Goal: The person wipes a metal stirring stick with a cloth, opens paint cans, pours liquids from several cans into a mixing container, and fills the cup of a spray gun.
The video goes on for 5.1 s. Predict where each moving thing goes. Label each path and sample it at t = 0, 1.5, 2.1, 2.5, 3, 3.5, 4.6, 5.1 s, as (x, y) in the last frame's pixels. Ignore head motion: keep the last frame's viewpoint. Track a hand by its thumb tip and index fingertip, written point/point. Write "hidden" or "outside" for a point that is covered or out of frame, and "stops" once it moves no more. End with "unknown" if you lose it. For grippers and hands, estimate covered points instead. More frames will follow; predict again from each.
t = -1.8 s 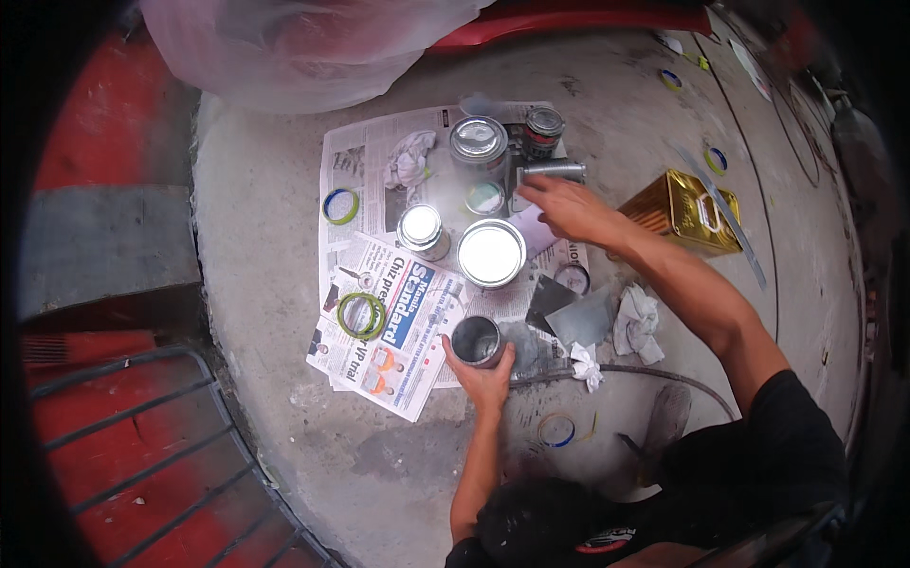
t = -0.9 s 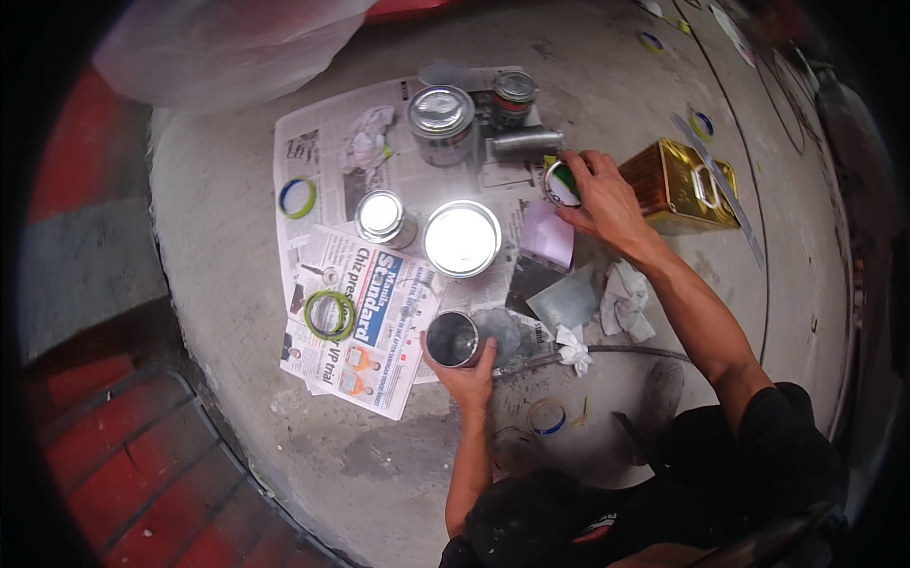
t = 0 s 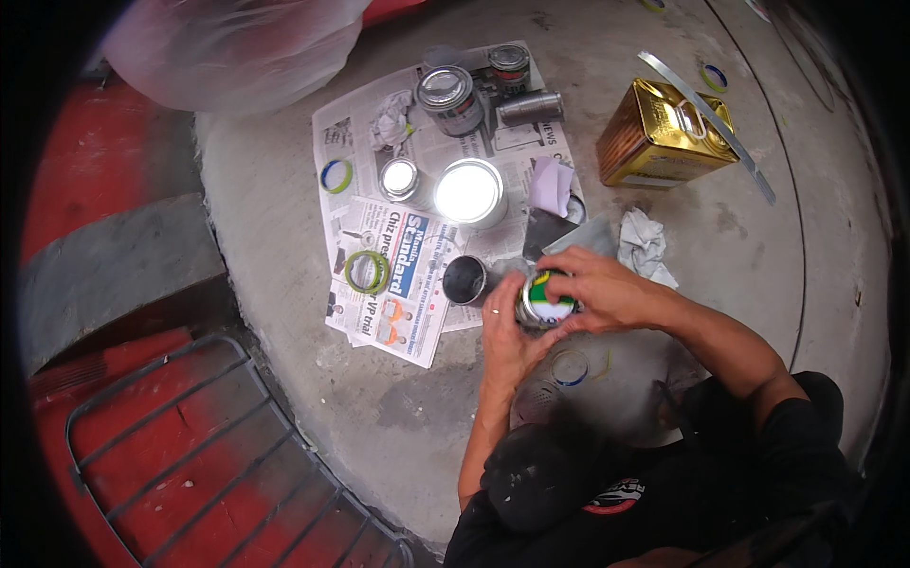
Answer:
spray gun with metal cup: (468, 281) (468, 281) (478, 319) (494, 333) (495, 337) (499, 336) (502, 334) (494, 327)
small paint can with yellow-green label: (537, 305) (435, 328) (418, 339) (439, 367) (446, 364) (456, 361) hidden (430, 350)
green and white can lid: (550, 295) (507, 243) stops
left hand: (566, 325)/(517, 275) (468, 339)/(407, 318) (447, 354)/(385, 325) (465, 383)/(412, 347) (470, 390)/(434, 342) (470, 387)/(444, 338) unknown
right hand: (568, 330)/(551, 292) (530, 234)/(528, 238) (541, 343)/(521, 324) (552, 357)/(531, 338) stops

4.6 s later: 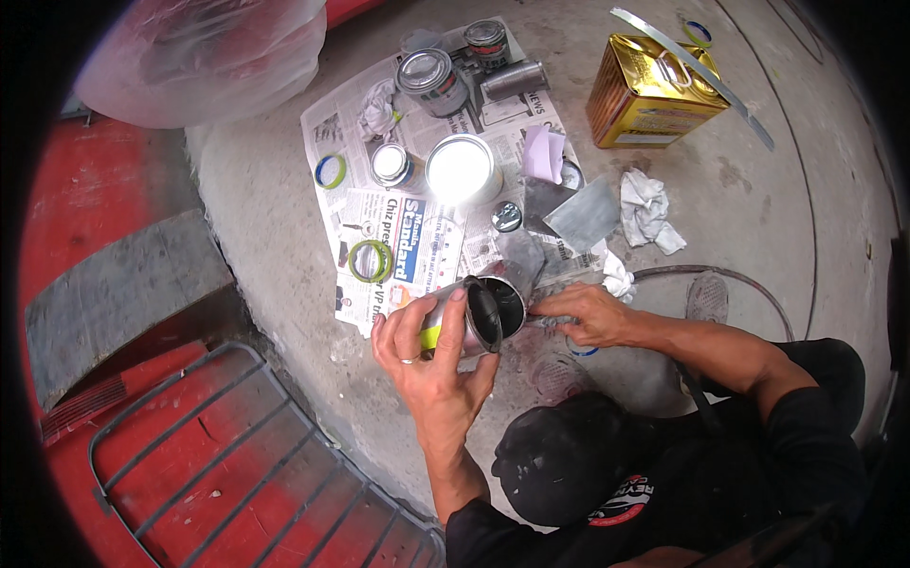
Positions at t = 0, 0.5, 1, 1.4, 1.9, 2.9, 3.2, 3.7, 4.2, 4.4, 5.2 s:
spray gun with metal cup: (506, 304) (497, 297) (519, 282) (522, 278) (489, 310) (482, 298) (488, 297) (492, 276) (533, 258) (591, 215) (598, 119)
small paint can with yellow-green label: hidden (431, 325) (432, 252) (455, 232) stops
green and white can lid: (506, 216) (506, 216) (506, 216) (506, 216) (506, 216) (455, 232) stops
right hand: (568, 327)/(537, 310) (566, 322)/(539, 304) (572, 314)/(554, 297) (577, 316)/(558, 299) (554, 279)/(544, 267) (474, 255)/(467, 229) (491, 257)/(480, 230) (553, 332)/(536, 304) (589, 314)/(583, 295) (634, 300)/(623, 276) (628, 234)/(620, 210)

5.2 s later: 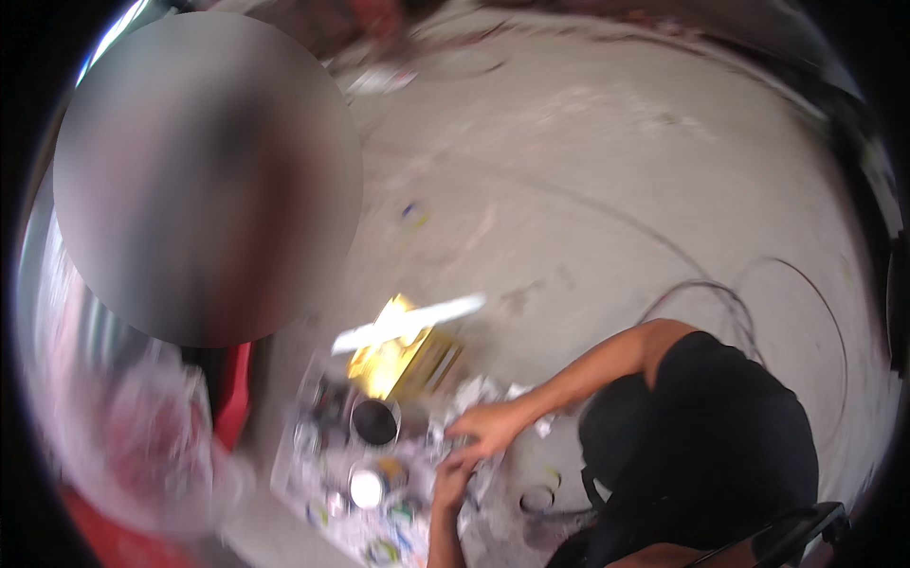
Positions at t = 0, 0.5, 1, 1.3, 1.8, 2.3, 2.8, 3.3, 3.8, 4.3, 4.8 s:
spray gun with metal cup: (384, 425) (438, 412) (462, 433) (470, 433) (479, 423) stops
left hand: (465, 453)/(468, 450) (538, 428)/(536, 412) (473, 461)/(485, 458) (482, 450)/(502, 455) (492, 447)/(513, 454) stops
right hand: (459, 460)/(455, 439) (481, 454)/(475, 439) (515, 454)/(507, 440) (520, 458)/(518, 442) (521, 452)/(522, 438) stops

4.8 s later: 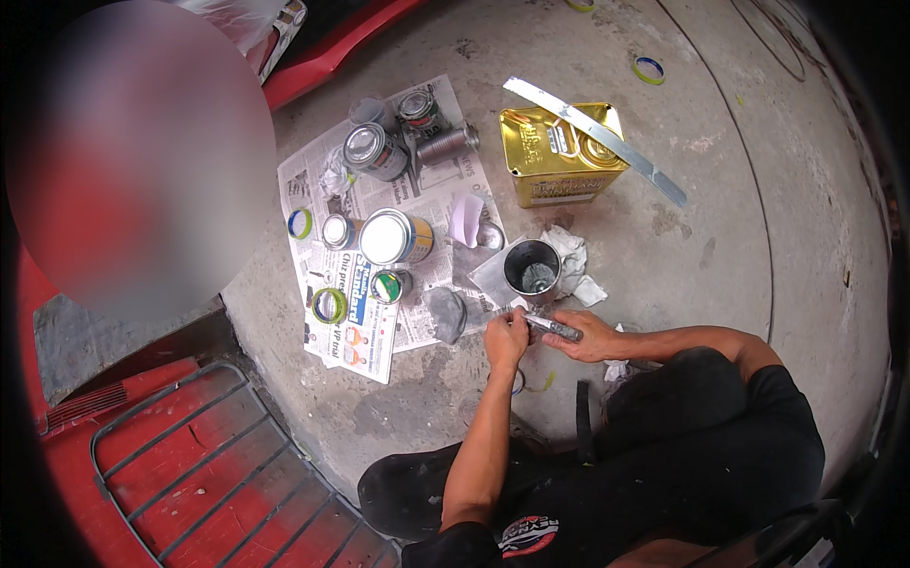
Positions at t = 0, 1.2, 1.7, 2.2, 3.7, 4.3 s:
spray gun with metal cup: (533, 278) (673, 262) (684, 261) stops
left hand: (519, 307)/(523, 322) (626, 353)/(635, 345) stops
right hand: (545, 341)/(557, 331) (629, 312)/(629, 306) (637, 309)/(638, 302) stops

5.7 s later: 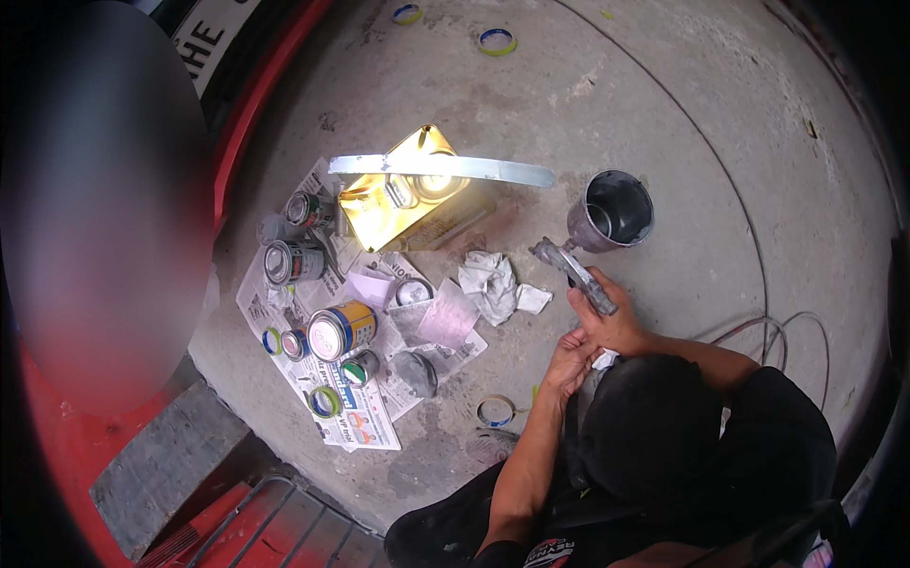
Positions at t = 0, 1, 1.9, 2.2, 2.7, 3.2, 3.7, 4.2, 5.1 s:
spray gun with metal cup: (604, 224) (591, 227) (594, 226) (601, 224) (600, 224) (600, 226) (579, 252) (579, 248) (594, 223)
right hand: (567, 294)/(576, 286) (561, 301)/(570, 292) (565, 296)/(573, 289) (566, 295)/(573, 287) (566, 295)/(574, 289) (565, 297)/(573, 287) (554, 318)/(557, 286) (555, 315)/(561, 282) (560, 292)/(570, 278)

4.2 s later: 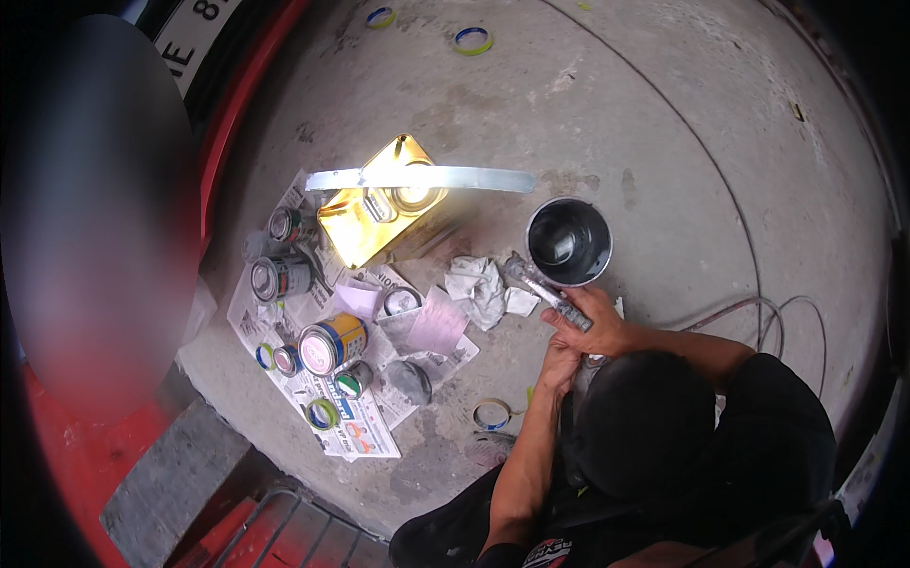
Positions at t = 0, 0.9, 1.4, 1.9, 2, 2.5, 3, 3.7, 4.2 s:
spray gun with metal cup: (564, 250) (579, 223) (584, 220) (571, 223) (573, 222) (569, 221) (581, 221) (564, 235) (535, 266)
left hand: (589, 333)/(592, 324) (588, 336)/(591, 327) (589, 334)/(593, 323) (584, 333)/(587, 323) (584, 333)/(587, 324) (583, 333)/(587, 324) (589, 330)/(595, 318) (533, 309)/(544, 316) (471, 319)/(497, 296)
right hand: (544, 319)/(548, 285) (548, 296)/(557, 280) (549, 294)/(557, 282) (542, 299)/(549, 281) (543, 299)/(550, 280) (542, 297)/(550, 281) (551, 295)/(556, 278) (548, 307)/(549, 283) (540, 327)/(535, 292)

